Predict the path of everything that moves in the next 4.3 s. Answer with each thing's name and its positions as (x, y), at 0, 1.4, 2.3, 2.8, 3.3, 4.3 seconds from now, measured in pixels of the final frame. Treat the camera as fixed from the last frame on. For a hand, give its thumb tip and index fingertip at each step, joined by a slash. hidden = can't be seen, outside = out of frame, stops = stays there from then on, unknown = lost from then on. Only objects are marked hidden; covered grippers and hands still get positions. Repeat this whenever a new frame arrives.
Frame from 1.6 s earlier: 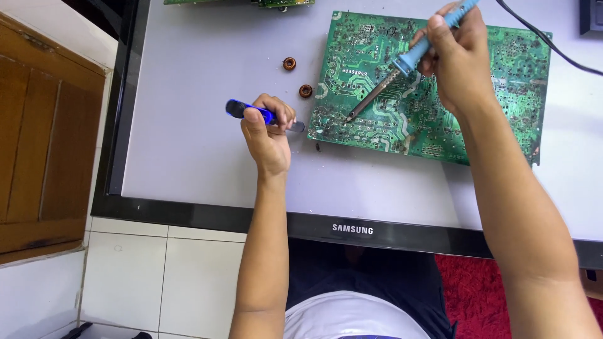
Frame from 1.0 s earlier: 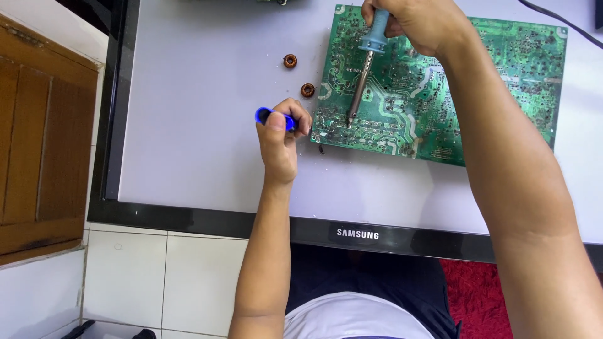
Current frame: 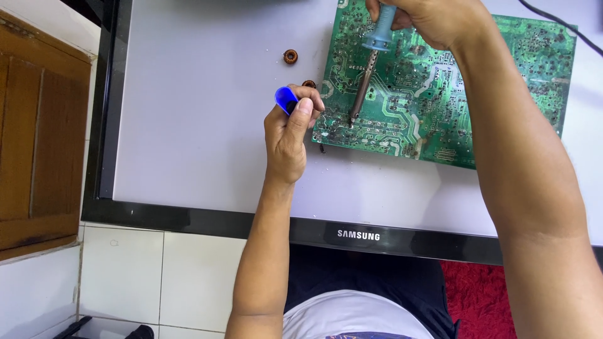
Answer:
light blue soldering iron: (378, 40) (440, 88) (464, 100) (447, 110) (446, 99) (439, 82)
right hand: (374, 3)/(377, 16) (474, 56)/(500, 50) (518, 86)/(519, 85) (495, 93)/(498, 94) (467, 81)/(500, 82) (459, 60)/(488, 51)

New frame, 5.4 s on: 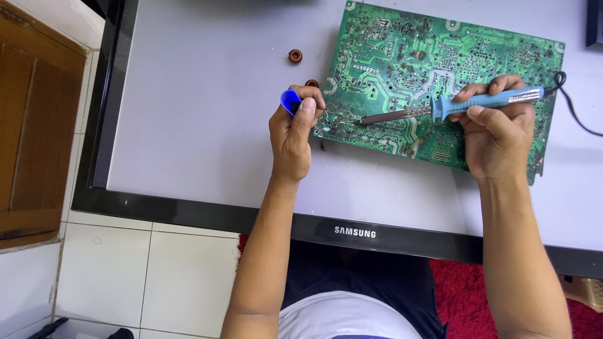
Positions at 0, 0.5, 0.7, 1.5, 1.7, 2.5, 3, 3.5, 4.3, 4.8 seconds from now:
light blue soldering iron: (446, 107) (443, 112) (445, 115) (444, 126) (445, 126) (442, 130) (443, 128) (443, 127) (446, 128) (450, 124)
blue desoldering pump: (299, 107) (299, 107) (301, 109) (301, 109) (303, 110) (301, 109) (298, 100) (329, 105) (338, 100) (289, 101)
left hand: (310, 102)/(322, 108) (312, 102)/(322, 108) (313, 103)/(323, 109) (313, 104)/(324, 110) (315, 105)/(324, 111) (312, 104)/(324, 109) (310, 89)/(324, 93) (340, 94)/(352, 101) (353, 97)/(363, 94) (314, 93)/(309, 84)
right hand: (473, 111)/(495, 91) (470, 98)/(493, 94) (473, 104)/(495, 95) (479, 136)/(496, 115) (480, 134)/(497, 116) (480, 143)/(490, 126) (478, 141)/(492, 123) (477, 140)/(492, 121) (481, 136)/(497, 120) (483, 117)/(492, 112)

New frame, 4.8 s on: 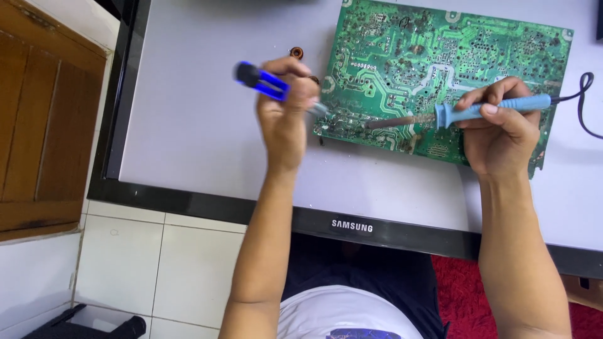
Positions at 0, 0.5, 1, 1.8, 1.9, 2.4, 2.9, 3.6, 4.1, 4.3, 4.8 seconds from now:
light blue soldering iron: (449, 115) (444, 110) (444, 105) (439, 102) (435, 98) (415, 87) (407, 72) (438, 82) (436, 63) (440, 66) (428, 57)
blue desoldering pump: (283, 91) (276, 104) (296, 94) (296, 95) (296, 96) (292, 103) (284, 104) (283, 105) stops
left hand: (306, 83)/(302, 75) (263, 94)/(293, 117) (304, 86)/(323, 90) (307, 88)/(322, 89) (306, 88)/(322, 89) (301, 96)/(317, 101) (293, 98)/(305, 106) (293, 99)/(301, 109) stops
right hand: (483, 107)/(493, 102) (471, 99)/(485, 93) (470, 88)/(493, 84) (473, 73)/(525, 51) (468, 66)/(517, 43) (444, 39)/(462, 58) (436, 13)/(450, 31) (477, 38)/(487, 53) (480, 16)/(476, 20) (487, 25)/(481, 36) (456, 12)/(461, 25)

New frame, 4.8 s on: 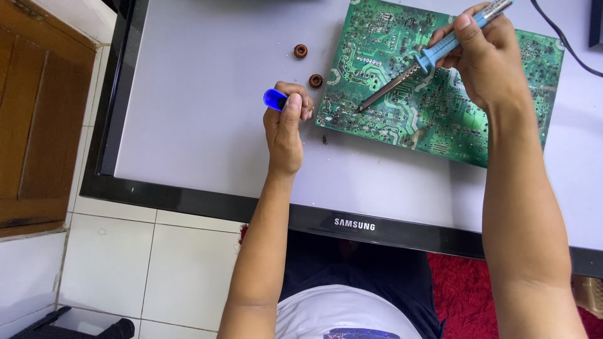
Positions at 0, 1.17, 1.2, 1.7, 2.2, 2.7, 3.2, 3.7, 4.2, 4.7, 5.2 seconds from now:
light blue soldering iron: (430, 58) (434, 76) (434, 76) (444, 93) (438, 118) (434, 132) (435, 125) (439, 127) (436, 133) (442, 134) (464, 123)
blue desoldering pump: (286, 105) (287, 107) (287, 107) (286, 106) (285, 105) (272, 101) (282, 83) (297, 85) (312, 85) (326, 86) (283, 77)
left hand: (296, 98)/(304, 109) (296, 99)/(304, 110) (296, 99)/(304, 109) (295, 99)/(303, 109) (294, 99)/(303, 108) (276, 92)/(288, 100) (288, 72)/(300, 81) (306, 74)/(317, 84) (320, 75)/(331, 85) (337, 80)/(347, 89) (301, 63)/(300, 61)
right hand: (459, 15)/(462, 29) (469, 59)/(468, 41) (470, 59)/(469, 42) (479, 86)/(469, 79) (466, 137)/(460, 129) (460, 155)/(455, 155) (459, 134)/(452, 127) (463, 136)/(458, 127) (460, 150)/(455, 146) (467, 148)/(462, 140) (498, 128)/(491, 121)

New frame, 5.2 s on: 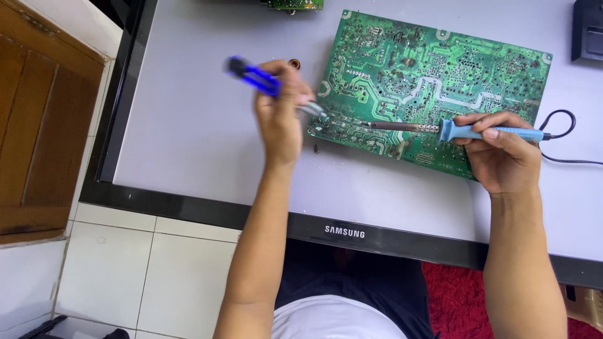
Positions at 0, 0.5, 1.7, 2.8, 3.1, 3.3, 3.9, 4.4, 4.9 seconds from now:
light blue soldering iron: (453, 131) (465, 128) (452, 127) (448, 110) (444, 98) (442, 96) (450, 112) (446, 100) (447, 106)
blue desoldering pump: (274, 88) (281, 98) (275, 99) (294, 94) (294, 94) (293, 93) (290, 89) (292, 97) (291, 95)
left hand: (291, 74)/(291, 72) (300, 83)/(303, 77) (274, 87)/(290, 101) (296, 80)/(312, 106) (303, 87)/(319, 90) (305, 88)/(321, 83) (301, 83)/(311, 95) (303, 90)/(311, 105) (302, 90)/(310, 104)
right hand: (485, 137)/(478, 130) (502, 117)/(488, 119) (475, 119)/(483, 118) (472, 85)/(491, 95) (465, 71)/(485, 76) (460, 67)/(479, 72) (474, 91)/(487, 99) (468, 72)/(483, 77) (475, 88)/(481, 91)

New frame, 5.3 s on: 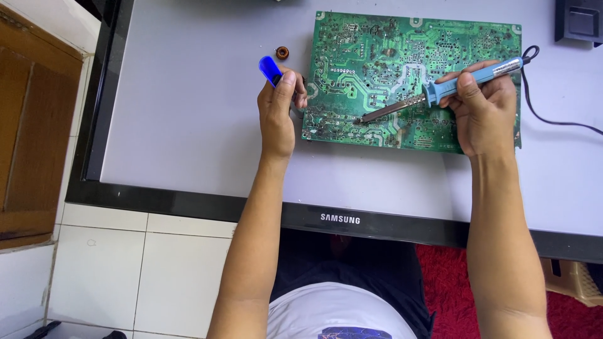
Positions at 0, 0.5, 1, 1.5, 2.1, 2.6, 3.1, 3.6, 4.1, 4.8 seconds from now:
light blue soldering iron: (437, 91) (435, 94) (411, 88) (425, 96) (445, 129) (438, 137) (438, 140) (440, 136) (423, 123) (421, 114)
blue desoldering pump: (280, 84) (280, 86) (279, 85) (280, 89) (279, 88) (279, 88) (280, 91) (280, 95) (281, 97) (259, 89)
left hand: (292, 77)/(300, 91) (290, 79)/(300, 94) (291, 79)/(300, 94) (290, 82)/(299, 95) (289, 82)/(297, 95) (290, 82)/(298, 96) (290, 85)/(298, 99) (290, 89)/(299, 101) (292, 90)/(300, 103) (266, 79)/(277, 91)
right hand: (462, 73)/(466, 76) (452, 87)/(470, 70) (429, 88)/(434, 50) (444, 92)/(458, 62) (464, 128)/(479, 131) (457, 131)/(473, 139) (458, 133)/(471, 141) (462, 125)/(479, 139) (429, 106)/(448, 126) (431, 95)/(446, 115)

